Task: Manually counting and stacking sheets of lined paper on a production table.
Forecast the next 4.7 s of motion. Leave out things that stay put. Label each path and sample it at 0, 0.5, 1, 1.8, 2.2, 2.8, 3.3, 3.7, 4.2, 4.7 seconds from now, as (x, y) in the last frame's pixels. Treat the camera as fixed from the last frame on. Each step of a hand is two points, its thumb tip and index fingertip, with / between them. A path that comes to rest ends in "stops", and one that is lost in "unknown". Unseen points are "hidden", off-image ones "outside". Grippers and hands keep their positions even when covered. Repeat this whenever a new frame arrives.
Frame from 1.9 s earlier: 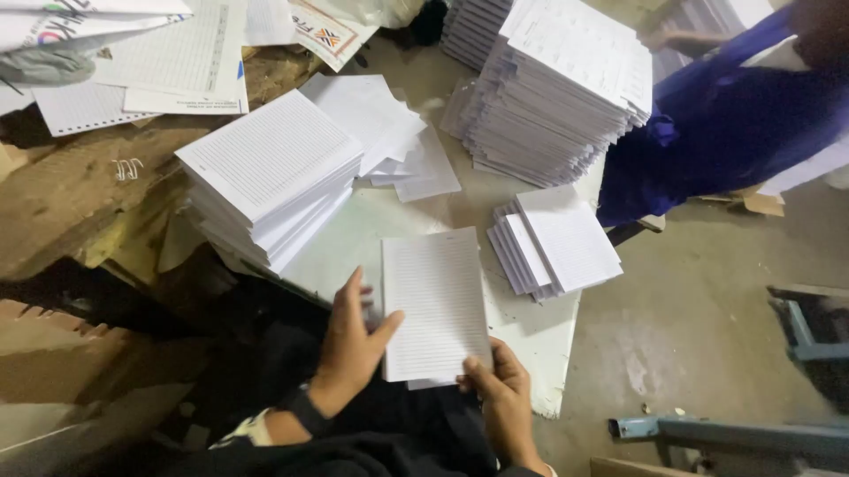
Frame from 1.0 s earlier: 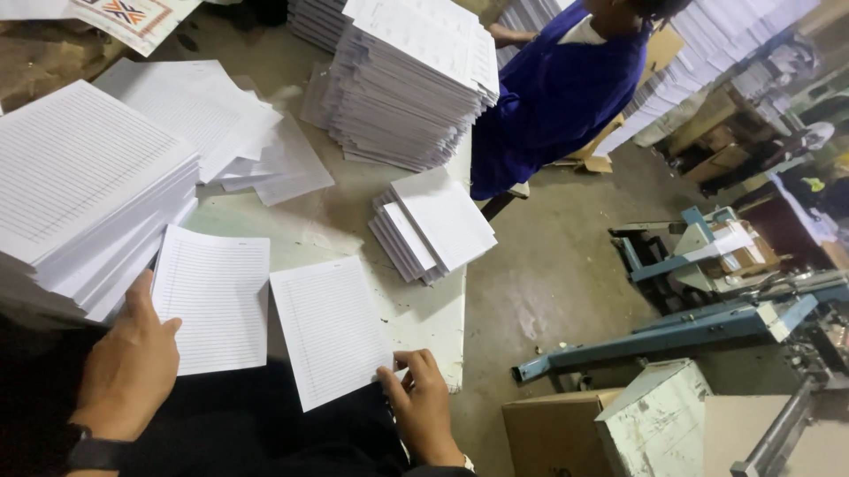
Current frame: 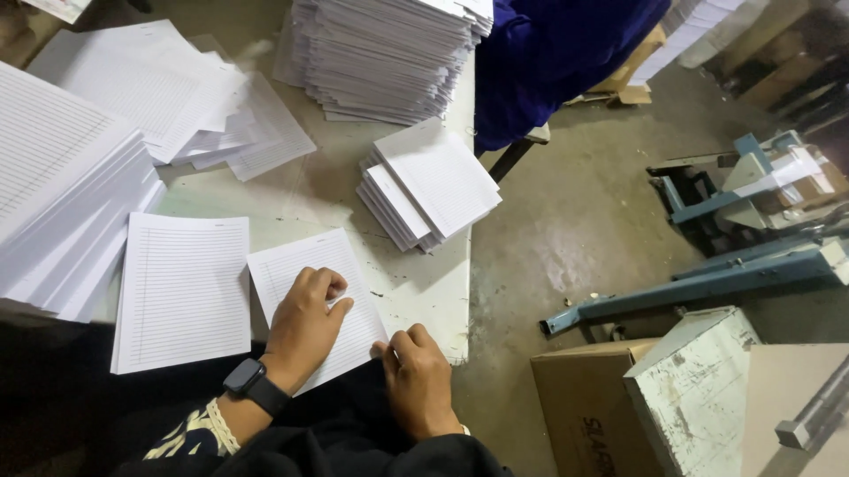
left hand: (347, 301)/(342, 292) (349, 301)/(341, 291) (329, 288)/(324, 282) (349, 307)/(305, 274) (356, 313)/(307, 275) (351, 310)/(306, 277) (345, 308)/(277, 245) (344, 309)/(262, 240) (349, 307)/(318, 290) (341, 302)/(317, 289)
right hand: (380, 344)/(400, 361) (363, 348)/(376, 356) (365, 354)/(372, 360) (372, 365)/(380, 375) (371, 360)/(380, 375) (370, 360)/(384, 373) stops

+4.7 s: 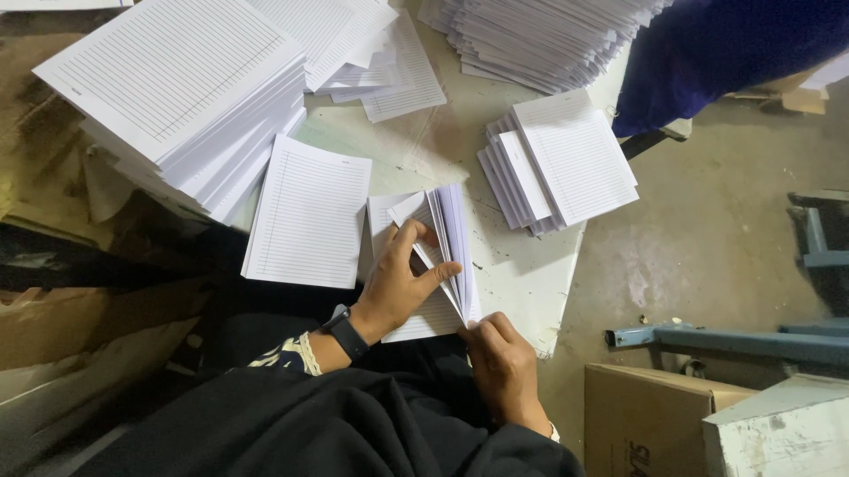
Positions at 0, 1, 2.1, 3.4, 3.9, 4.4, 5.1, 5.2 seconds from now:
left hand: (457, 265)/(434, 245) (460, 265)/(434, 244) (462, 264)/(435, 243) (461, 264)/(432, 243) (453, 258)/(422, 217) (460, 261)/(434, 241) (455, 259)/(432, 237) (451, 254)/(416, 205)

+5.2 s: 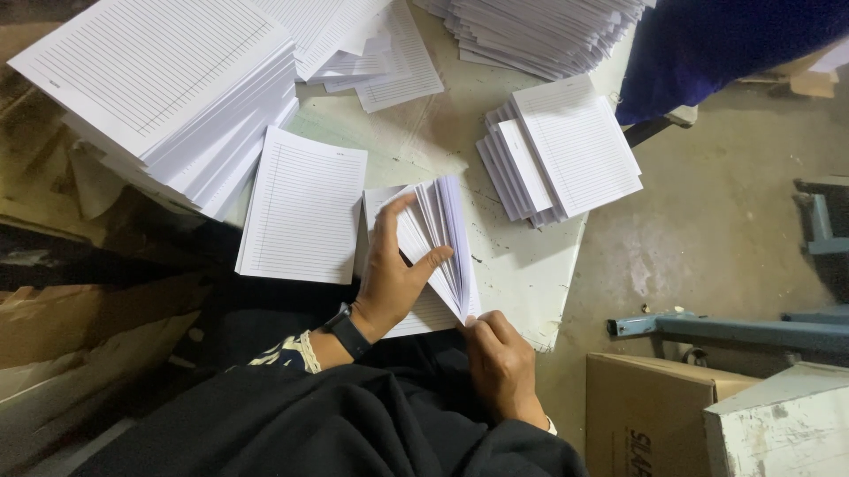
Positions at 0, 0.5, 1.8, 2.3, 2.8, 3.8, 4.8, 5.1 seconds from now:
left hand: (448, 247)/(412, 197) (424, 245)/(434, 217) (436, 241)/(405, 193) (453, 249)/(428, 231) (450, 249)/(426, 231) (449, 248)/(426, 222) stops

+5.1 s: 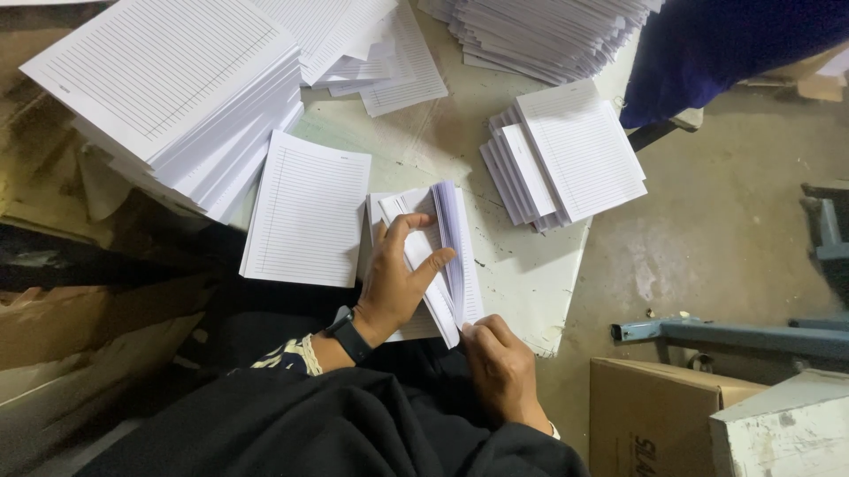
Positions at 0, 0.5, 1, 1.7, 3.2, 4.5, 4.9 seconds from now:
left hand: (452, 252)/(429, 221) (443, 248)/(424, 216) (441, 248)/(399, 184) (254, 247)/(256, 258) (274, 261)/(240, 223) (444, 256)/(443, 248) (435, 246)/(439, 249)
right hand: (467, 332)/(470, 342) (466, 332)/(471, 341) (442, 329)/(470, 280) (468, 303)/(468, 291) (471, 320)/(487, 301) (465, 318)/(484, 337) (464, 323)/(482, 338)

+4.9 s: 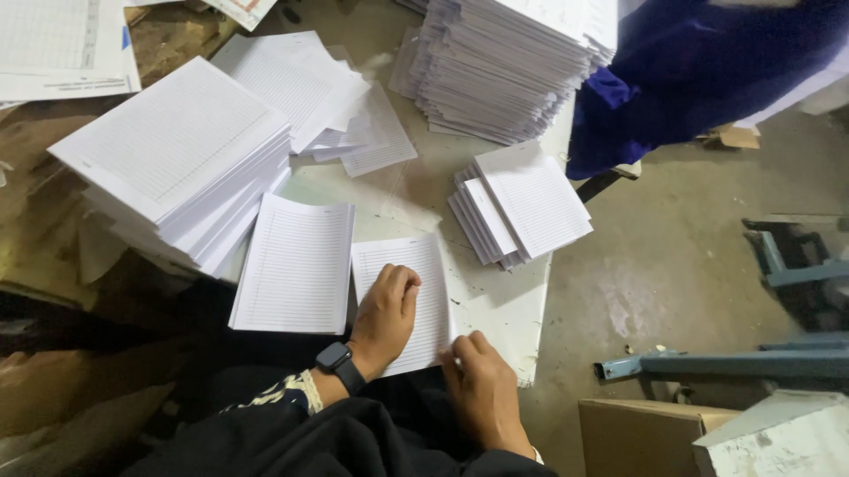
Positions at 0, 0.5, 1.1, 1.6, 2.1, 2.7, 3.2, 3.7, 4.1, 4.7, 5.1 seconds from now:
left hand: (412, 285)/(416, 288) (408, 286)/(413, 285) (413, 287)/(416, 284) (408, 285)/(412, 282) (409, 286)/(411, 283) (412, 288)/(412, 285) (412, 289)/(412, 284) (411, 288)/(413, 283) (407, 285)/(407, 276) stops
right hand: (443, 355)/(460, 368) (439, 360)/(457, 372) (453, 354)/(471, 366) (439, 353)/(458, 367) (456, 353)/(471, 374) (456, 352)/(459, 353) (453, 355)/(457, 350) (445, 346)/(465, 369) (443, 352)/(461, 367) (446, 354)/(457, 364) (443, 355)/(462, 370)

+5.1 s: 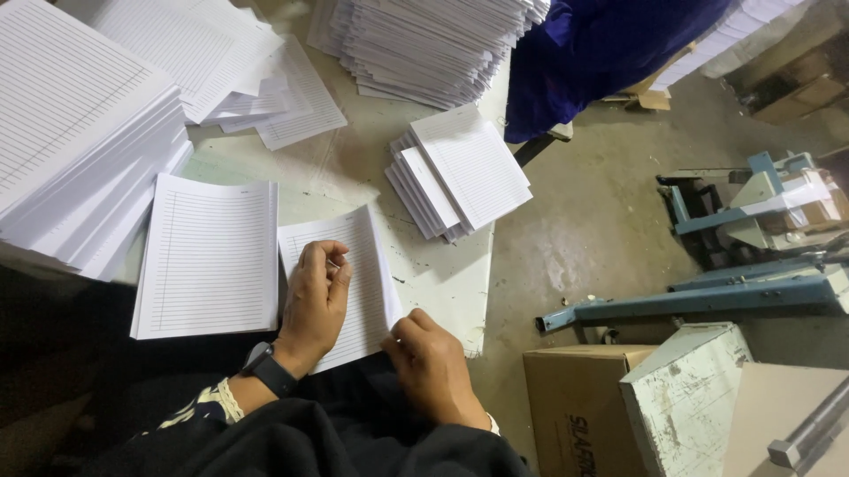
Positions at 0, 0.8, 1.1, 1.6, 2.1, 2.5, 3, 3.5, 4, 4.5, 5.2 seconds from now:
left hand: (344, 265)/(343, 253) (380, 282)/(341, 241) (384, 290)/(336, 236) (379, 288)/(331, 235) (373, 285)/(322, 215) (377, 283)/(345, 266) (371, 279)/(345, 266) (349, 272)/(349, 261) (373, 278)/(345, 260) (350, 278)/(330, 231) (367, 276)/(342, 259)

